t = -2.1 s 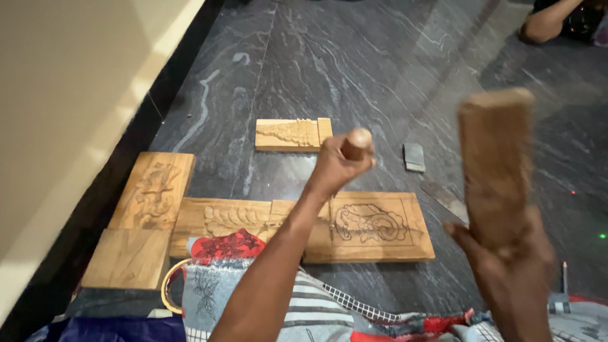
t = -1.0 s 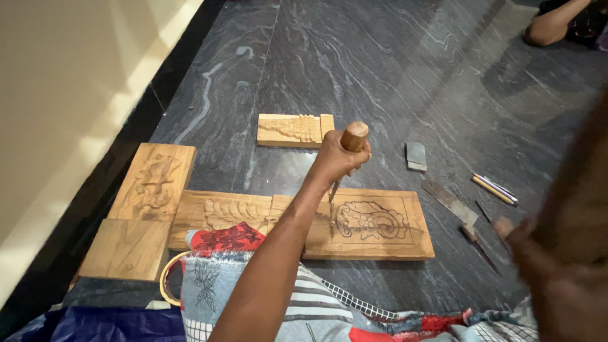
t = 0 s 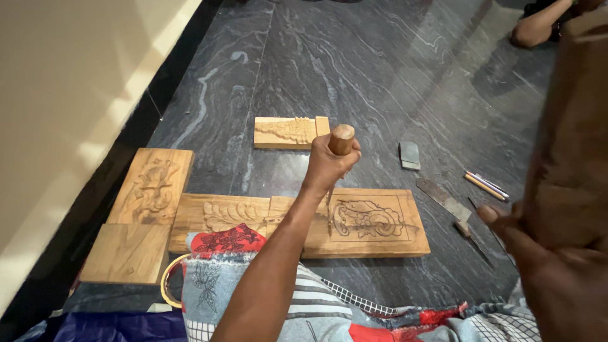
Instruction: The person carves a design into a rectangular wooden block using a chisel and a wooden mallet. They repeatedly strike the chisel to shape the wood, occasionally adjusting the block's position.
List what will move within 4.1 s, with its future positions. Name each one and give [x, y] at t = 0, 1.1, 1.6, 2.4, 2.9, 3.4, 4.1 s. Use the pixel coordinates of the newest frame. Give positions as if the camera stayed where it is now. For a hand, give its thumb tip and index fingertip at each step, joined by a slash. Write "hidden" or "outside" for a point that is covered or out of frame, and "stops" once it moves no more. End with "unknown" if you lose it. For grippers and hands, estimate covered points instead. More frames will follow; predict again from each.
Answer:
wooden-handled chisel: [339, 147] [354, 155] [346, 151] [344, 149] [338, 146] [343, 151] [347, 158]
wooden block mallet: [575, 143] [593, 236] [587, 178] [567, 155] [563, 172] [555, 178] [600, 197]
left hand: [358, 152]/[356, 150] [369, 160]/[369, 155] [360, 158]/[358, 156] [361, 158]/[360, 151] [363, 143]/[357, 145] [371, 149]/[360, 159] [368, 162]/[362, 165]
right hand: [489, 220]/[509, 224] [512, 215]/[534, 226] [454, 129]/[476, 122] [483, 221]/[520, 218] [480, 237]/[515, 232] [484, 241]/[521, 226] [518, 183]/[529, 193]

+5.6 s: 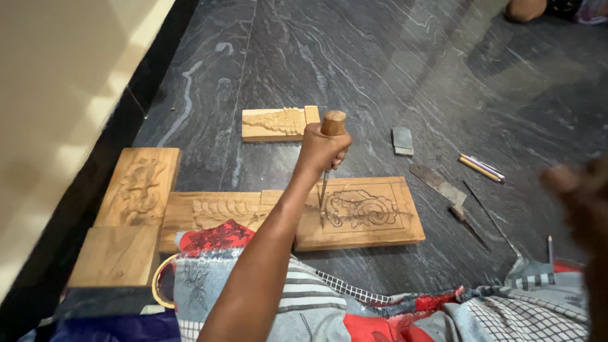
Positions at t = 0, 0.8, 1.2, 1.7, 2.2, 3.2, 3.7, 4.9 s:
wooden-handled chisel: [332, 133] [342, 156] [330, 159] [323, 158] [314, 167] [299, 170] [315, 180] [285, 188]
wooden block mallet: hidden [417, 136] [477, 188] [474, 194] [490, 199] [584, 112] [407, 140] [517, 188]
left hand: [349, 140]/[346, 142] [358, 161]/[352, 160] [333, 184]/[326, 190] [332, 184]/[326, 192] [330, 189]/[324, 197] [324, 194]/[323, 203] [329, 198]/[324, 207] [319, 203]/[323, 209]
right hand: [530, 238]/[535, 215] [417, 193]/[449, 171] [445, 241]/[475, 225] [453, 252]/[483, 235] [465, 257]/[497, 239] [511, 196]/[575, 165] [435, 215]/[459, 192] [486, 248]/[520, 219]

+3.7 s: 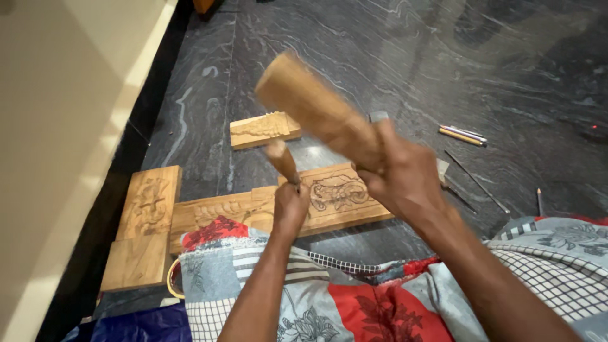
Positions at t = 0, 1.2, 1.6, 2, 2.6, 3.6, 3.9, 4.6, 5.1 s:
wooden-handled chisel: [287, 167] [262, 180] [266, 175] [276, 164] [292, 175] [297, 178] [266, 170] [294, 184] [279, 176]
wooden block mallet: [323, 114] [427, 134] [421, 135] [415, 140] [314, 144] [319, 149] [373, 80] [322, 156] [420, 76]
left hand: [301, 181]/[301, 190] [295, 187]/[301, 193] [296, 186]/[301, 192] [298, 182]/[302, 194] [307, 187]/[305, 196] [310, 189]/[306, 195] [297, 185]/[301, 199] [310, 193]/[307, 202] [303, 192]/[303, 203]
right hand: [362, 171]/[374, 147] [411, 191]/[438, 160] [408, 194]/[433, 161] [405, 199]/[426, 172] [360, 148]/[365, 136] [367, 159]/[372, 146] [381, 156]/[408, 134] [375, 166]/[380, 154] [399, 153]/[436, 117]

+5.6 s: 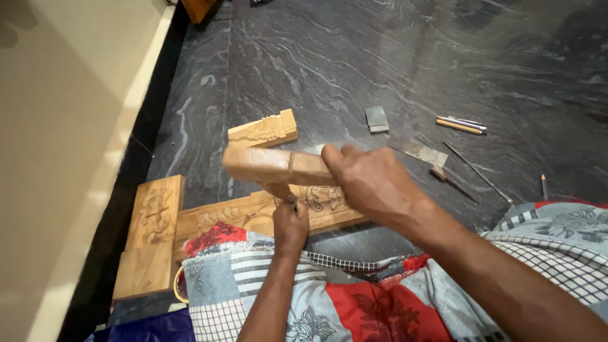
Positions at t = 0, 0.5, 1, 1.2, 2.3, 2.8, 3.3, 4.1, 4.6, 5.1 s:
wooden-handled chisel: [280, 191] [258, 186] [234, 202] [249, 193] [284, 192] [248, 177] [294, 145] [356, 180] [355, 177] [354, 170]
wooden block mallet: [287, 167] [388, 96] [403, 98] [395, 100] [279, 158] [393, 156] [467, 161] [467, 153] [464, 153] [484, 153]
left hand: [301, 201]/[299, 209] [290, 196]/[297, 206] [277, 195]/[286, 199] [283, 197]/[290, 202] [303, 202]/[302, 210] [277, 189]/[274, 172] [311, 147]/[305, 139] [373, 181]/[354, 173] [371, 178]/[353, 171] [363, 175]/[350, 166]
right hand: [343, 166]/[342, 154] [379, 166]/[406, 129] [385, 166]/[412, 129] [382, 168]/[406, 129] [336, 157]/[342, 149] [393, 208]/[416, 174] [432, 215]/[454, 209] [433, 204]/[449, 207] [433, 205]/[451, 204] [443, 187]/[465, 172]

